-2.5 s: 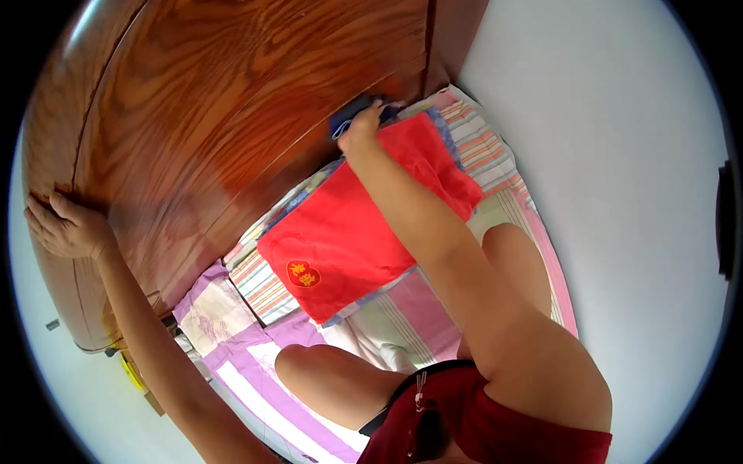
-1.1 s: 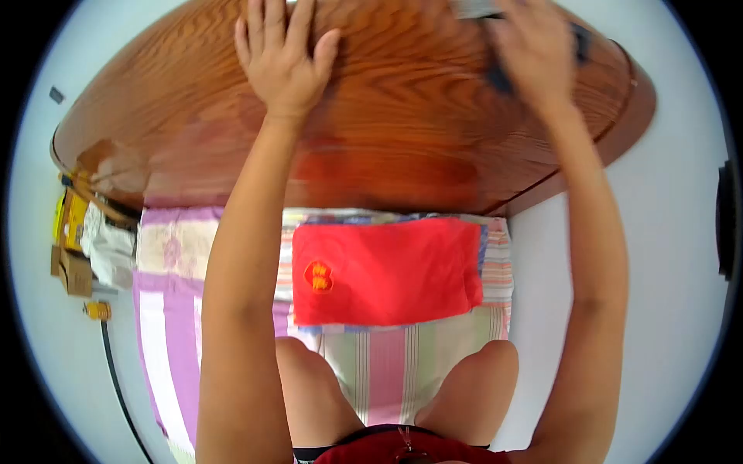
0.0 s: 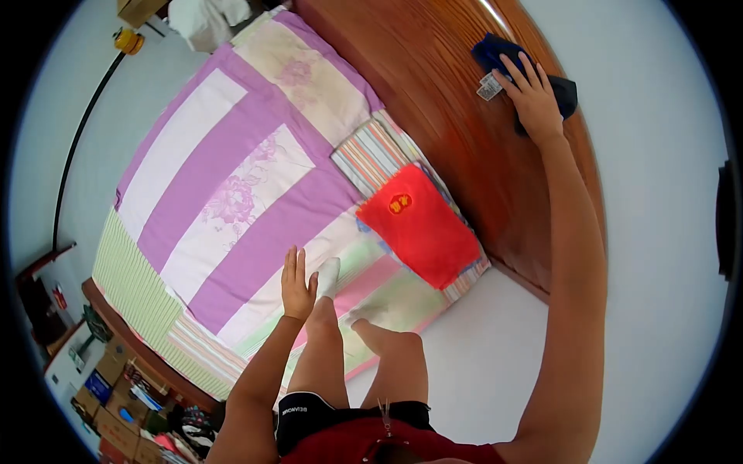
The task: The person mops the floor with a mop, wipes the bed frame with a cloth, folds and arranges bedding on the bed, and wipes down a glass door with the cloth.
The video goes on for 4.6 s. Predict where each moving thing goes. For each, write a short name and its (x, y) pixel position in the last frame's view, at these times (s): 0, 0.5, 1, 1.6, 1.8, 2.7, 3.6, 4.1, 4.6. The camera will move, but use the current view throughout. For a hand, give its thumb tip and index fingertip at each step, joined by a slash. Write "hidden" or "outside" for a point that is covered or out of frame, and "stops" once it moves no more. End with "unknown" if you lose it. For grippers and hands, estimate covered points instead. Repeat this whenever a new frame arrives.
dark blue cleaning cloth: (522, 79) outside outside (390, 32) outside (408, 68) outside outside outside
left hand: (314, 274)/(302, 250) (292, 218)/(279, 194) (240, 164)/(233, 153) (241, 128)/(242, 123) (266, 115)/(266, 110) (207, 89)/(212, 89) outside outside unknown
right hand: (523, 91)/(496, 69) outside outside (393, 44)/(382, 39) outside (394, 93)/(398, 95) outside stops

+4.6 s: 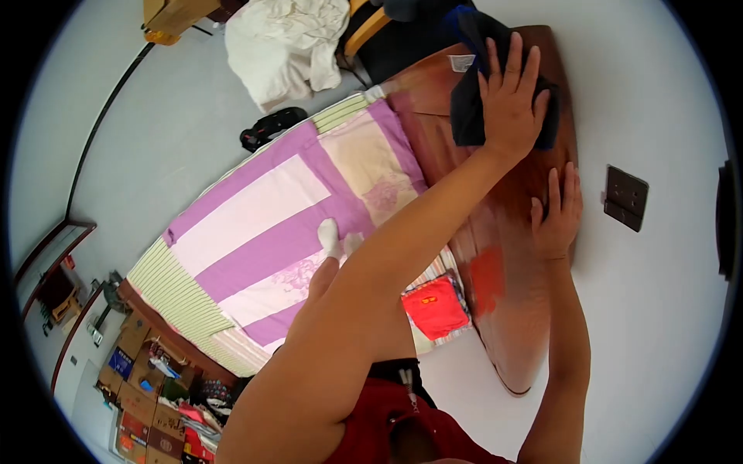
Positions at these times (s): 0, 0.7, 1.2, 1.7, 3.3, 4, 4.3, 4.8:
dark blue cleaning cloth: (497, 90) (492, 59) (477, 38) (468, 76) hidden (440, 153) (498, 190) (449, 177)
left hand: (538, 94)/(538, 50) (526, 115)/(555, 83) (512, 69)/(552, 51) (509, 71)/(551, 65) unknown

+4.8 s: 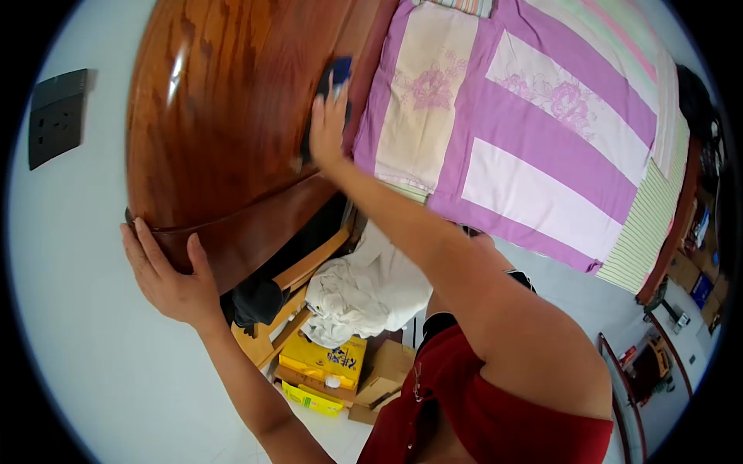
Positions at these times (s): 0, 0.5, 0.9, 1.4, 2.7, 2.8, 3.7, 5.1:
dark blue cleaning cloth: (329, 104) (354, 98) (326, 218) (297, 262) (240, 356) (238, 352) (240, 344) (412, 406)
left hand: (180, 231)/(139, 216) (182, 230)/(139, 214) (187, 229)/(139, 217) (171, 247)/(126, 237) (259, 371)/(245, 368) (260, 371)/(246, 369) (263, 365)/(248, 364) (444, 394)/(439, 389)
right hand: (318, 98)/(334, 73) (360, 71)/(362, 73) (329, 184)/(319, 195) (270, 221)/(260, 230) (259, 359)/(244, 359) (258, 354)/(242, 355) (242, 348)/(229, 337) (398, 409)/(392, 410)

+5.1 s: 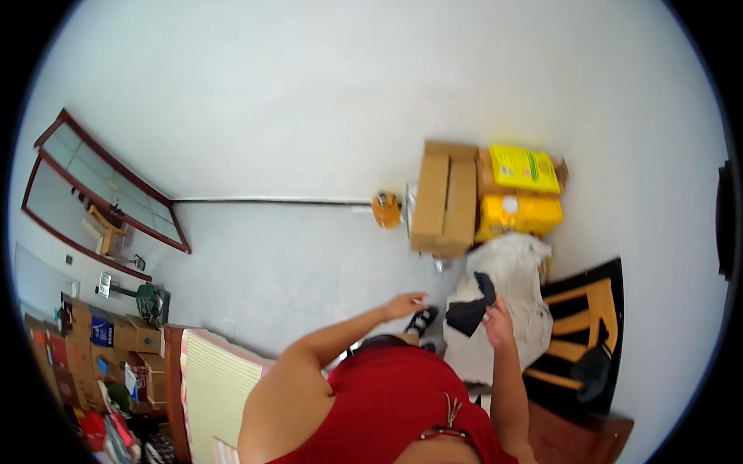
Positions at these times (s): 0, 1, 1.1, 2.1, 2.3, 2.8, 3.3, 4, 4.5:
dark blue cleaning cloth: (470, 309) (273, 245) (253, 241) (188, 183) (172, 176) (149, 176) (111, 177) (77, 218) (52, 211)
wood-framed frosted glass door: (110, 183) (110, 183) (110, 183) (110, 183) (110, 183) (111, 178) (107, 183) (103, 201) (95, 204)
left hand: (423, 306)/(424, 296) (258, 240)/(257, 246) (250, 237)/(249, 243) (167, 219)/(170, 222) (148, 215)/(150, 218) (88, 186)/(85, 198) (78, 202)/(75, 207) (69, 232)/(69, 237) (67, 236)/(68, 237)
right hand: (488, 308)/(489, 293) (292, 232)/(298, 213) (286, 229)/(286, 207) (193, 169)/(184, 177) (178, 163)/(169, 171) (153, 166)/(146, 173) (113, 168)/(109, 176) (80, 225)/(75, 223) (52, 213)/(48, 209)

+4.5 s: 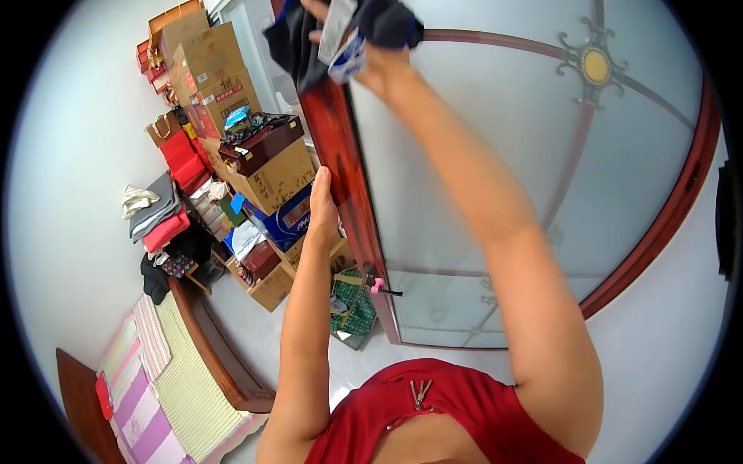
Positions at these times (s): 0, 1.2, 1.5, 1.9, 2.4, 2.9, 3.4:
dark blue cleaning cloth: (340, 35) (381, 93) (387, 164) (485, 37) (458, 147) (586, 99) (545, 83)
wood-framed frosted glass door: (517, 238) (521, 265) (514, 270) (520, 264) (514, 260) (516, 255) (522, 242)
left hand: (325, 169)/(338, 161) (341, 147)/(356, 143) (340, 148)/(354, 148) (343, 144)/(358, 140) (348, 133)/(360, 131) (363, 128)/(369, 128) (405, 120)/(393, 100)
right hand: (324, 43)/(320, 3) (394, 94)/(367, 80) (396, 188)/(375, 165) (472, 13)/outside (462, 160)/(450, 134) (572, 97)/(591, 84) (546, 93)/(547, 69)

